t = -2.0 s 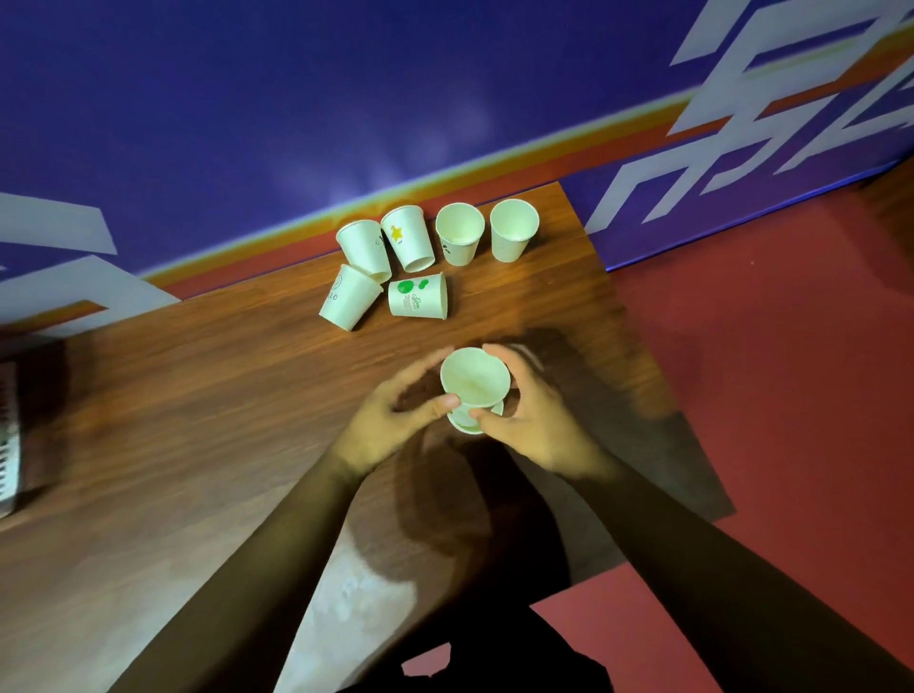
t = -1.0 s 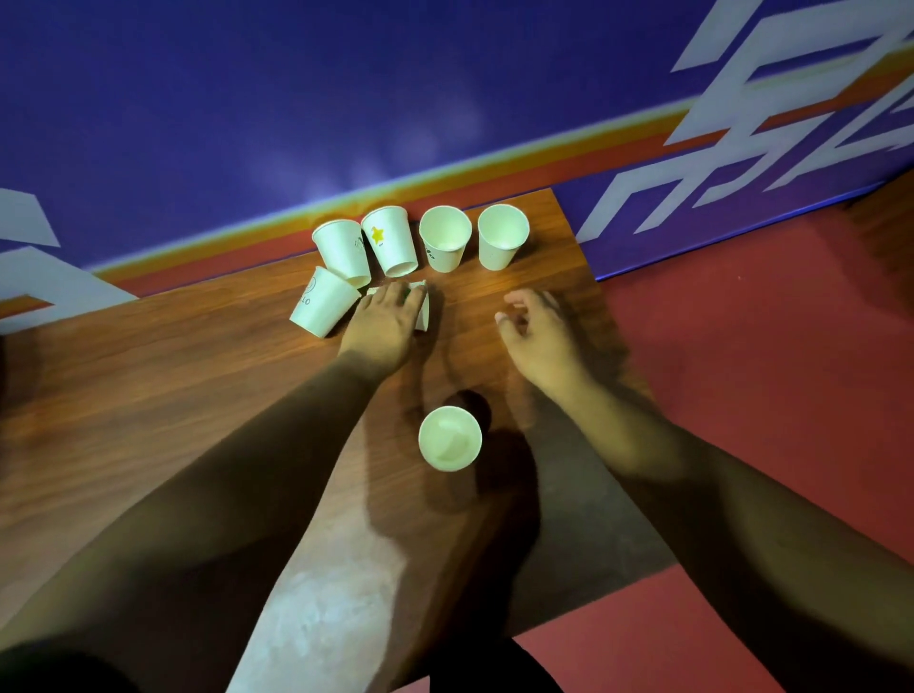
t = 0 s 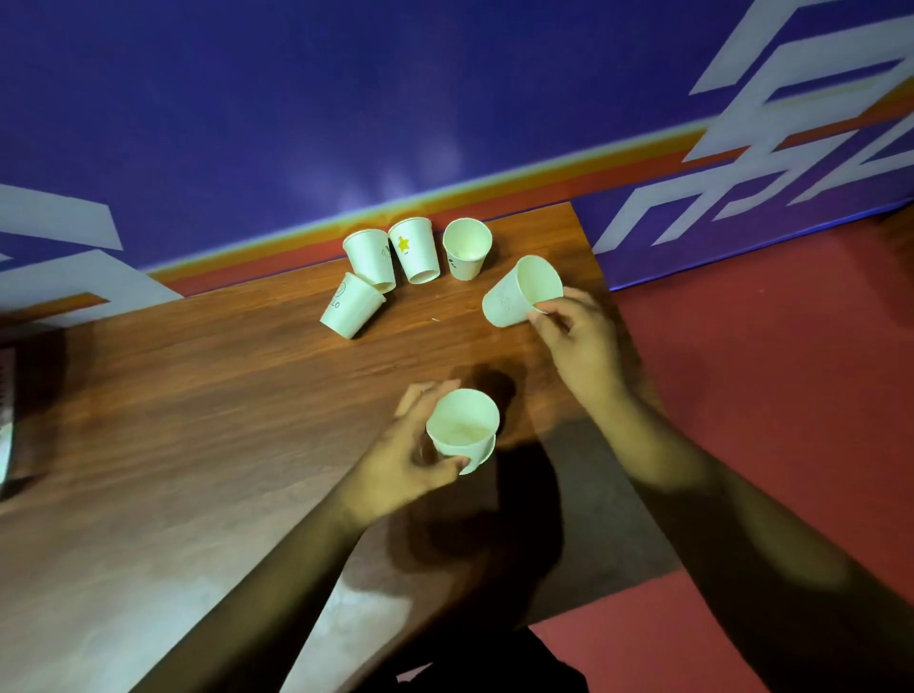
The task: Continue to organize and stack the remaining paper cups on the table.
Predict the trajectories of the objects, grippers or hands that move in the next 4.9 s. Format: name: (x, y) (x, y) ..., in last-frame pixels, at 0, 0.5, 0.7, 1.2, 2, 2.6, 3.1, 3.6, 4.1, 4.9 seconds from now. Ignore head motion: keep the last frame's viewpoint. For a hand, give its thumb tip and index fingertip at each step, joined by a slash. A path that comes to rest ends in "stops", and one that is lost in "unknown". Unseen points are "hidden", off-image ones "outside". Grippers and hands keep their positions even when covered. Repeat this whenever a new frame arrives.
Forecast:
white paper cup with faint print: (521, 291) (513, 392) (489, 431) (470, 450) (471, 449) (471, 449) hidden hidden hidden hidden
paper cup with percent sign: (467, 247) (467, 247) (467, 247) (467, 247) (467, 247) (468, 309) (470, 455) (469, 480) hidden hidden
paper cup with small dark logo: (351, 306) (351, 306) (351, 306) (351, 306) (362, 303) (365, 345) (392, 365) (469, 430) (469, 453) (467, 451)
left hand: (466, 464)/(462, 385) (465, 491)/(455, 407) (455, 454)/(448, 395) (458, 478)/(457, 420) (369, 315)/(339, 297) (364, 346)/(334, 316) (396, 375)/(364, 331) (468, 463)/(456, 392) (459, 484)/(456, 419) (364, 250)/(344, 265)
right hand: (535, 315)/(537, 309) (522, 415)/(530, 379) (492, 463)/(513, 383) (466, 486)/(480, 421) (476, 274)/(481, 239) (481, 326)/(484, 326) (461, 490)/(467, 407) (495, 424)/(492, 391) (475, 470)/(482, 428) (439, 241)/(459, 238)

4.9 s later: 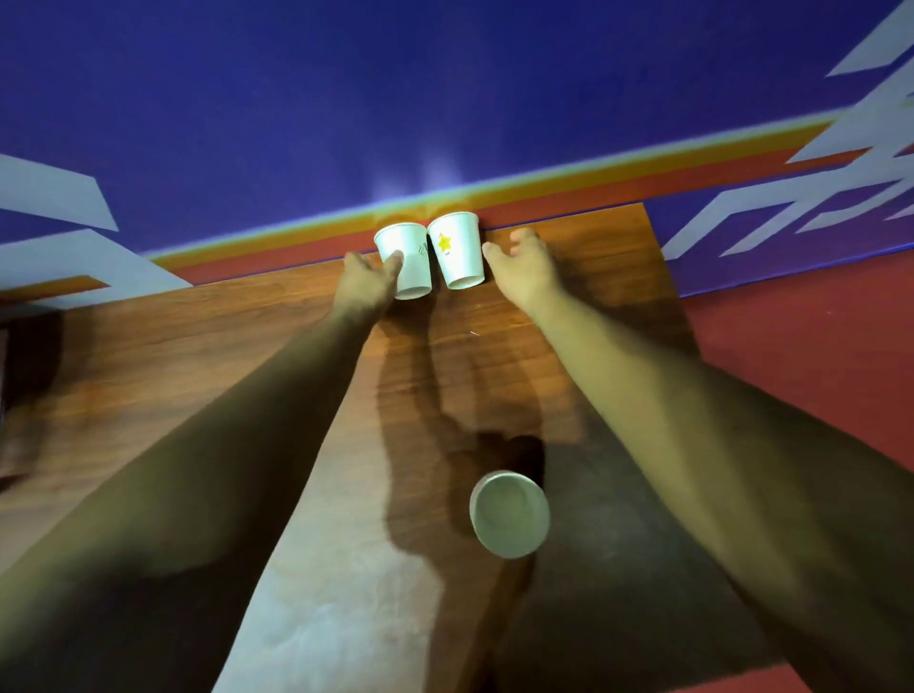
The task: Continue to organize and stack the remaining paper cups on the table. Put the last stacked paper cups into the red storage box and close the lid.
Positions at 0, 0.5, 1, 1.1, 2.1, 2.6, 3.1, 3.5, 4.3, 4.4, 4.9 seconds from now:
stack of paper cups with panda print: (510, 513) (510, 513) (510, 513) (510, 513) (506, 515) (455, 508) (128, 598) outside outside outside outside
paper cup with cartoon drawing: (406, 260) (416, 278) (455, 365) (445, 379) (496, 501) (449, 493) hidden hidden hidden hidden hidden
paper cup with yellow star: (457, 250) (465, 262) (537, 382) (551, 422) (509, 534) hidden hidden hidden hidden hidden hidden
left hand: (397, 248)/(372, 264) (415, 285)/(396, 267) (459, 375)/(430, 317) (456, 386)/(419, 316) (505, 546)/(486, 446) (451, 520)/(433, 447) (0, 597)/(23, 534) outside outside outside outside
right hand: (486, 243)/(508, 241) (454, 274)/(489, 241) (548, 366)/(571, 328) (551, 425)/(586, 360) (494, 567)/(524, 488) (442, 549)/(480, 465) (81, 621)/(97, 576) outside outside outside outside

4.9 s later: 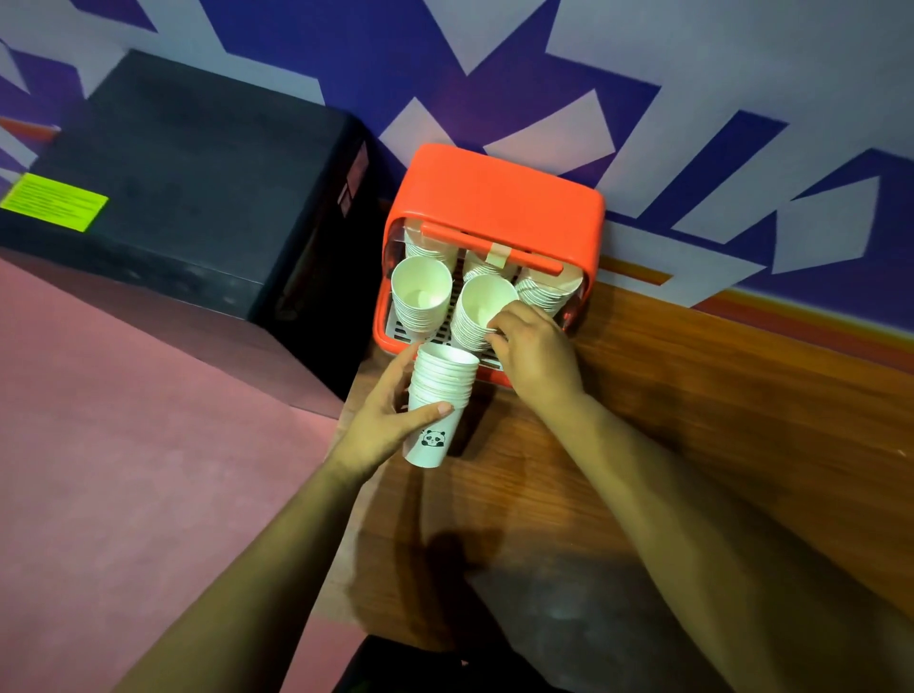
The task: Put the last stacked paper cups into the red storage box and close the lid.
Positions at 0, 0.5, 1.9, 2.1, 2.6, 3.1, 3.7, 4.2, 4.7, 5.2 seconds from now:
stack of paper cups with panda print: (438, 404) (437, 401) (485, 411) (500, 405) (573, 362) (550, 324) (533, 337) (533, 325) stops
small bunch of nested paper cups: (486, 306) (499, 309) (503, 369) (517, 366) hidden hidden hidden hidden hidden hidden
short stack of white paper cups: (471, 332) (495, 327) (495, 327) (495, 327) (495, 327) (492, 313) (477, 310) stops
clear storage box lid with red handle: (494, 251) (494, 251) (494, 251) (494, 251) (494, 251) (494, 251) (494, 251) (494, 251) (494, 251) (481, 267)
left hand: (447, 411)/(430, 348) (452, 410)/(434, 344) (491, 436)/(476, 369) (506, 421)/(490, 364) (472, 367)/(441, 338) (497, 345)/(461, 307) (432, 355)/(389, 324) (437, 328)/(406, 280) (430, 327)/(402, 273) (433, 323)/(412, 279)
right hand: (494, 341)/(498, 338) (514, 341)/(510, 331) (510, 395)/(508, 379) (507, 417)/(525, 366) (563, 386)/(607, 331) (533, 361)/(567, 320) (518, 367)/(573, 313) (520, 355)/(555, 324) (558, 302)/(588, 275) (476, 311)/(494, 279)

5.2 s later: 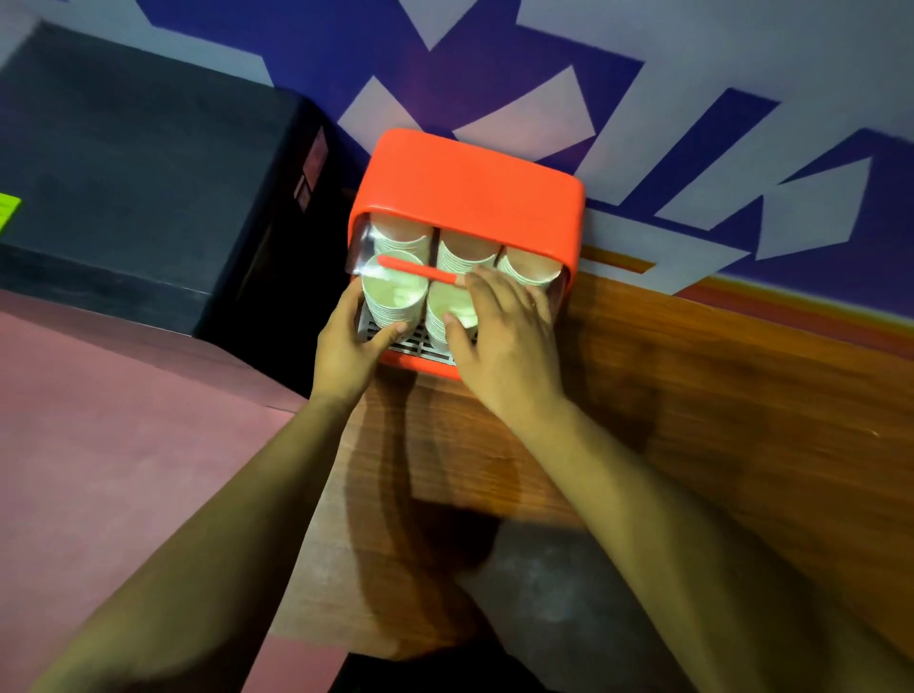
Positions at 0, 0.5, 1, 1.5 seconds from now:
clear storage box lid with red handle: (456, 264) (455, 290) (455, 298) (455, 301)
left hand: (406, 325)/(382, 278) (401, 320)/(354, 286) (373, 315)/(371, 293) (378, 344)/(363, 312)
right hand: (452, 314)/(470, 278) (474, 341)/(481, 322) (504, 340)/(553, 334) (496, 371)/(530, 352)

